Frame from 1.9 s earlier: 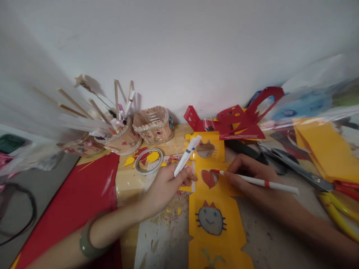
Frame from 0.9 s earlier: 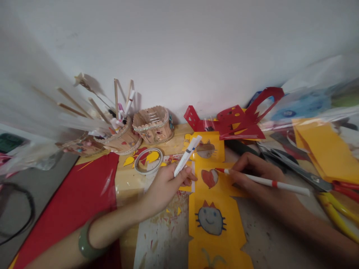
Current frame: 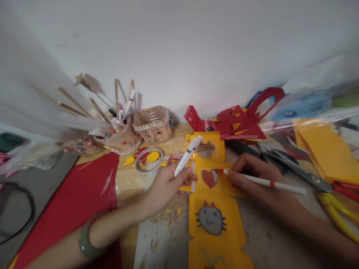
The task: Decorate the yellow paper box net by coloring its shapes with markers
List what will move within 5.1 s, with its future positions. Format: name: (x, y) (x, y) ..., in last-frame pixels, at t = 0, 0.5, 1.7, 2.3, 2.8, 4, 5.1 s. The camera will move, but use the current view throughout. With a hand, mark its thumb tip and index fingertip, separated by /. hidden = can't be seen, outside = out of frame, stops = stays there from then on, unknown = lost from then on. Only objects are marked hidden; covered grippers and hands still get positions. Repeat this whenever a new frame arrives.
white marker with red tip and band: (260, 182) (261, 181) (266, 184) (270, 187) (268, 188) (268, 191) (264, 189)
right hand: (230, 170)/(238, 178) (230, 171)/(239, 179) (232, 173)/(243, 182) (233, 173)/(246, 183) (233, 176)/(248, 186) (230, 179)/(247, 191) (228, 179)/(244, 189)

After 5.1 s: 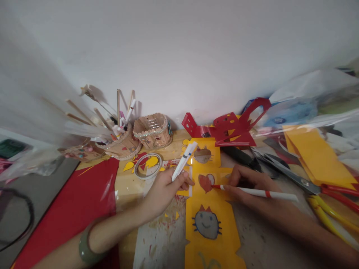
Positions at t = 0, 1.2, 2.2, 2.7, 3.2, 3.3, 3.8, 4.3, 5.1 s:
white marker with red tip and band: (255, 192) (257, 191) (254, 188) (254, 188) (254, 187) (252, 188) (251, 188) (249, 187) (252, 188)
right hand: (223, 182)/(237, 192) (225, 180)/(239, 189) (221, 178)/(233, 187) (223, 177)/(234, 187) (222, 177)/(233, 187) (221, 178)/(232, 187) (220, 177)/(230, 186) (221, 178)/(230, 187) (222, 180)/(232, 189)

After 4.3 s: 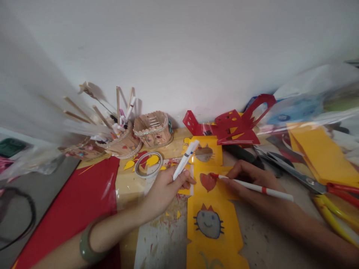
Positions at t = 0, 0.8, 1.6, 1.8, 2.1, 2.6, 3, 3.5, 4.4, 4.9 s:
white marker with red tip and band: (252, 187) (256, 187) (257, 195) (257, 195) (255, 190) (253, 191) (257, 191) (258, 198) (259, 201) (315, 178)
pair of white markers with blue bands: (186, 159) (185, 159) (185, 159) (186, 159) (186, 159) (186, 159) (186, 159) (186, 159) (186, 159) (166, 148)
left hand: (190, 170)/(194, 181) (189, 169)/(194, 181) (189, 170)/(193, 181) (189, 170)/(194, 181) (190, 170)/(194, 181) (190, 170)/(194, 181) (190, 169)/(194, 180) (189, 170)/(194, 181) (189, 170)/(194, 181) (180, 161)/(185, 173)
right hand: (223, 177)/(232, 186) (225, 179)/(235, 188) (223, 181)/(236, 192) (223, 181)/(235, 192) (221, 182)/(233, 192) (221, 180)/(231, 190) (222, 184)/(235, 194) (223, 186)/(236, 198) (224, 187)/(238, 199) (260, 158)/(273, 168)

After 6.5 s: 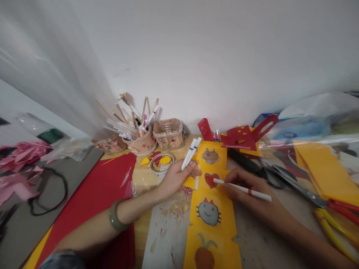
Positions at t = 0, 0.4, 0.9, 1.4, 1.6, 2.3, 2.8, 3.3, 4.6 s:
white marker with red tip and band: (240, 189) (241, 185) (244, 187) (244, 187) (244, 188) (242, 187) (243, 190) (242, 191) (252, 194)
right hand: (222, 183)/(226, 190) (227, 179)/(230, 185) (227, 180)/(231, 187) (227, 180)/(232, 187) (227, 181)/(233, 188) (226, 179)/(232, 187) (225, 183)/(232, 191) (224, 183)/(231, 191) (233, 186)/(240, 195)

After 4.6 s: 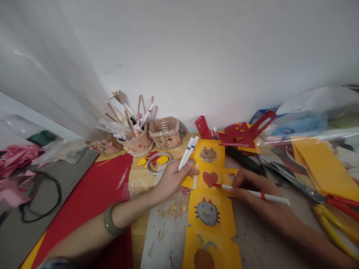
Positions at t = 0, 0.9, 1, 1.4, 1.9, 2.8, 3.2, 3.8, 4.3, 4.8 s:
white marker with red tip and band: (251, 193) (242, 190) (245, 192) (242, 192) (242, 191) (249, 188) (252, 188) (310, 177) (275, 174) outside
pair of white markers with blue bands: (188, 153) (188, 153) (189, 153) (188, 153) (188, 153) (188, 153) (188, 153) (165, 134) (172, 141) (164, 143)
yellow paper box net with drawings: (209, 197) (209, 197) (209, 197) (209, 197) (209, 197) (209, 197) (209, 197) (209, 197) (209, 197) (231, 208)
left hand: (195, 162)/(197, 171) (194, 161)/(196, 171) (194, 161)/(197, 172) (194, 161)/(196, 172) (194, 161)/(196, 172) (194, 162)/(196, 172) (194, 161)/(196, 173) (177, 146)/(180, 150) (180, 149)/(176, 159) (176, 157)/(180, 163)
right hand: (231, 185)/(238, 193) (225, 186)/(230, 194) (225, 186)/(231, 194) (224, 186)/(229, 193) (224, 184)/(229, 192) (230, 183)/(235, 191) (233, 181)/(238, 188) (277, 155)/(266, 155) (257, 176)/(257, 172) (336, 188)/(346, 182)

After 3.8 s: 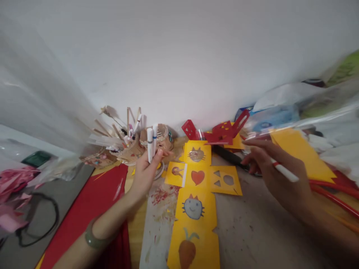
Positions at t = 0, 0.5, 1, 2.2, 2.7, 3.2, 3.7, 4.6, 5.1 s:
white marker with red tip and band: (278, 166) (251, 167) (341, 180) outside outside outside outside outside outside
pair of white markers with blue bands: (152, 142) (161, 147) (148, 151) (165, 150) (164, 160) (160, 153) (186, 131) (156, 123) (189, 100)
yellow paper box net with drawings: (196, 194) (196, 194) (209, 204) (281, 232) (272, 229) (286, 243) (303, 260) (310, 248) (271, 226)
red paper box net with cutouts: (220, 133) (220, 133) (220, 133) (220, 133) (220, 133) (220, 133) (245, 147) (198, 157) (184, 134)
left hand: (163, 151)/(168, 154) (168, 154)/(167, 163) (159, 162)/(167, 167) (172, 146)/(176, 157) (177, 164)/(184, 174) (173, 155)/(178, 164) (202, 141)/(209, 150) (166, 124)/(167, 129) (180, 109)/(182, 104)
right hand: (249, 149)/(244, 151) (237, 171)/(237, 167) (287, 173)/(294, 166) (356, 163)/outside (328, 157)/(334, 148) unknown

